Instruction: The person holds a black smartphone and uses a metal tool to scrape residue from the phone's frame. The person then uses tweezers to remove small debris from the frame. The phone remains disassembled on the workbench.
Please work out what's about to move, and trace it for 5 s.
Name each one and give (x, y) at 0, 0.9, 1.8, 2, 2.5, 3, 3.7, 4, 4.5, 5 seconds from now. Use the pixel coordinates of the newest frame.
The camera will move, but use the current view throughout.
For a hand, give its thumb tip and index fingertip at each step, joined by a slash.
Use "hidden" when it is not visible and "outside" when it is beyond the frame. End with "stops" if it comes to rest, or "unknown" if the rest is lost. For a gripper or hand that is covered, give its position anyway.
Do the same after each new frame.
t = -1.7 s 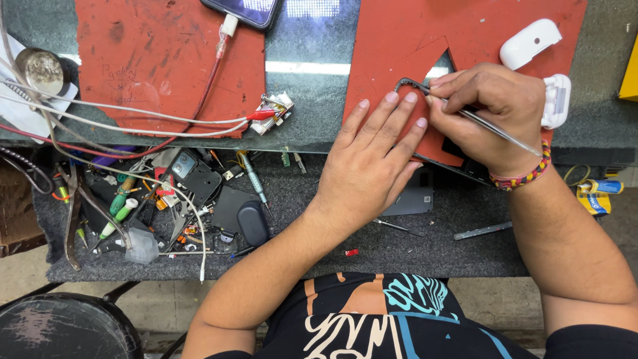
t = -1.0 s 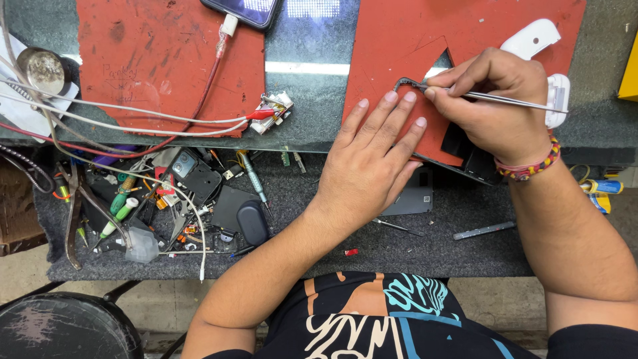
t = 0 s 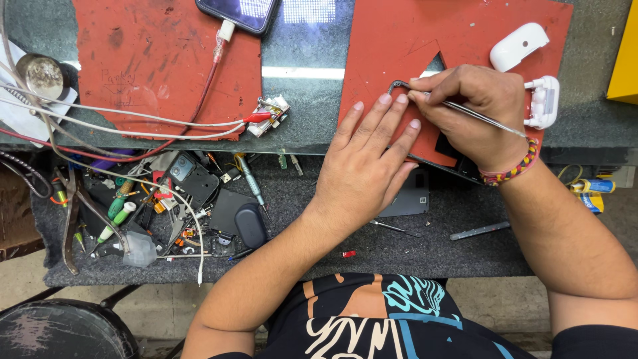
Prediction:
metal tweezers: (467, 112) (421, 122) (436, 130) (454, 126) (425, 127) (450, 114) (491, 123) (489, 121) (458, 149) (455, 156)
black phone frame: (442, 139) (394, 85) (440, 146) (439, 141) (438, 151) (440, 140) (443, 139) (445, 139) (409, 109) (406, 111)
left hand: (413, 168)/(415, 123) (406, 159)/(404, 138) (405, 160)/(403, 139) (404, 160)/(403, 139) (403, 160)/(403, 139) (405, 161)/(405, 140) (405, 162)/(404, 139) (400, 166)/(390, 110) (397, 162)/(383, 103) (395, 160)/(381, 96)
right hand: (415, 93)/(434, 100) (405, 85)/(414, 84) (418, 91)/(427, 82) (432, 81)/(443, 77) (405, 93)/(411, 85) (433, 71)/(441, 75) (448, 107)/(467, 107) (443, 103)/(464, 111) (408, 149)/(428, 149) (400, 151)/(427, 156)

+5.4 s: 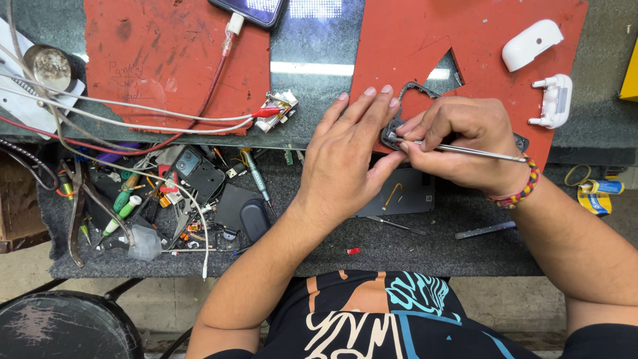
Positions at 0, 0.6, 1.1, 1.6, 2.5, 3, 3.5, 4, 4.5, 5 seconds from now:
metal tweezers: (461, 150) (459, 157) (459, 159) (464, 145) (463, 136) (460, 147) stops
left hand: (403, 157)/(388, 88) (404, 157)/(387, 86) (401, 157)/(386, 87) (405, 158)/(388, 89) (407, 158)/(389, 89) (404, 155)/(384, 80) (404, 155)/(385, 81) (404, 155)/(385, 82) (404, 155)/(384, 82) (403, 154)/(381, 77)
right hand: (409, 146)/(434, 149) (408, 149)/(434, 155) (406, 150)/(433, 156) (410, 147)/(437, 149) (411, 127)/(440, 134) (407, 142)/(432, 146) (407, 140)/(433, 146) (406, 144)/(432, 148) (408, 138)/(435, 144) (405, 143)/(431, 148)

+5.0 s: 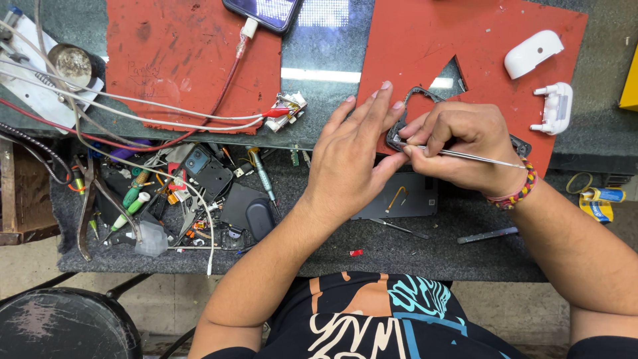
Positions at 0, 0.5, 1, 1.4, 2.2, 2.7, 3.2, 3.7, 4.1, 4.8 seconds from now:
metal tweezers: (462, 155) (463, 151) (455, 163) (459, 162) (454, 157) (466, 150) (442, 167) (429, 176) (436, 172) (509, 166)
black phone frame: (417, 109) (417, 108) (416, 111) (416, 110) (418, 110) (417, 111) (402, 132) (475, 183) (475, 181) (449, 143)
left hand: (406, 158)/(386, 83) (406, 161)/(386, 84) (405, 161)/(388, 87) (405, 161)/(384, 82) (405, 158)/(385, 81) (410, 161)/(384, 82) (413, 163)/(369, 70) (402, 158)/(356, 68) (412, 159)/(381, 66) (416, 162)/(377, 65)
right hand: (409, 148)/(435, 153) (411, 146)/(438, 152) (407, 144)/(435, 152) (409, 152)/(435, 158) (409, 136)/(435, 146) (415, 147)/(442, 151) (420, 141)/(405, 121) (419, 144)/(406, 131) (418, 141)/(403, 124) (464, 137)/(466, 137)

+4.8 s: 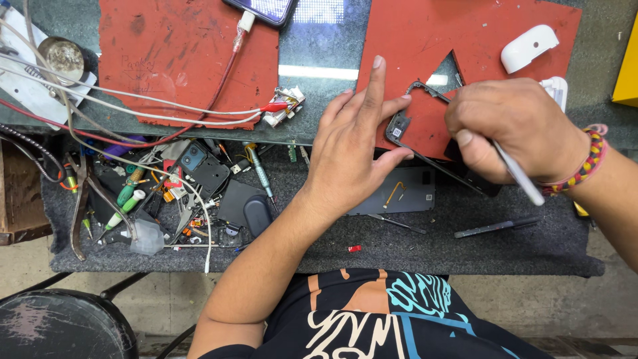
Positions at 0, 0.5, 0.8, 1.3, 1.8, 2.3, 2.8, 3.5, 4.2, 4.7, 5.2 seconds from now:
metal tweezers: (505, 160) (465, 150) (462, 149) (463, 138) (458, 141) (458, 145) (454, 149) (457, 143) (456, 142) (459, 145) (449, 142)
black phone frame: (447, 138) (416, 109) (415, 108) (415, 106) (418, 105) (419, 106) stops
left hand: (413, 158)/(375, 59) (411, 158)/(371, 62) (411, 155)/(370, 62) (407, 157)/(370, 75) (404, 155)/(381, 132) stops
right hand: (461, 132)/(463, 132) (418, 144)/(437, 144) (411, 140)/(434, 143) (413, 130)/(437, 137) (412, 124)/(434, 133) (410, 129)/(436, 139) (408, 134)/(434, 143) (412, 124)/(437, 136) (413, 119)/(434, 131) (415, 125)/(438, 136) (413, 115)/(435, 127)

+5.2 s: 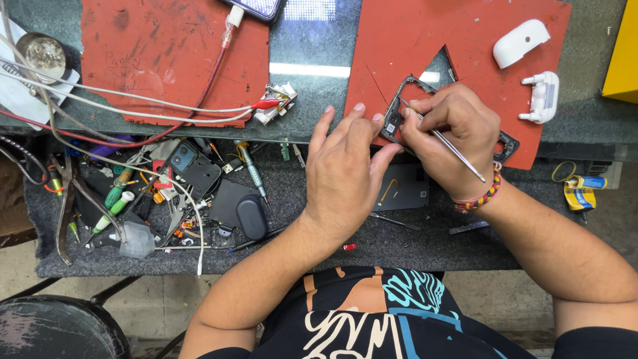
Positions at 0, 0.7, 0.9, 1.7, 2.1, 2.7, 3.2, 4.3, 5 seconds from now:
metal tweezers: (443, 139) (457, 154) (462, 154) (569, 181) (529, 175) (540, 134) (489, 110) (543, 131) (521, 151)
black phone frame: (417, 101) (422, 105) (423, 105) (450, 142) (440, 129) (438, 129) (384, 124) (379, 126) (380, 130)
left hand: (398, 150)/(376, 131) (393, 151)/(389, 119) (390, 152)/(391, 130) (398, 154)/(389, 139) (403, 164)/(374, 165) (399, 171)/(395, 123) (393, 166)/(382, 113) (384, 172)/(380, 119) (370, 163)/(416, 122)
right hand: (407, 111)/(429, 123) (408, 149)/(424, 147) (414, 156)/(431, 153) (528, 172)/(528, 172) (490, 177)/(498, 154) (503, 136)/(520, 120) (473, 109)/(465, 102) (525, 121)/(506, 137) (472, 137)/(494, 148)

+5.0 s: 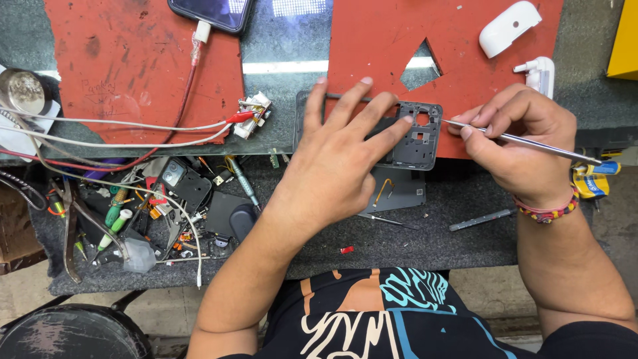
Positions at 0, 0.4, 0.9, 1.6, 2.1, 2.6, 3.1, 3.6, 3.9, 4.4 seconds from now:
metal tweezers: (522, 141) (511, 147) (506, 146) (506, 151) (502, 146) (512, 145) (500, 146) (503, 145) (502, 142) (506, 141)
left hand: (363, 164)/(407, 119) (378, 165)/(424, 128) (382, 164)/(424, 130) (383, 162)/(424, 130) (379, 159)/(422, 128) (380, 161)/(422, 129) (375, 158)/(421, 127) stops
right hand: (469, 129)/(493, 139) (460, 132)/(487, 147) (454, 127)/(484, 145) (456, 130)/(485, 148) (450, 128)/(480, 145) (457, 130)/(486, 146) (450, 125)/(479, 143) (451, 127)/(481, 144) (448, 125)/(476, 142) (454, 124)/(482, 139)

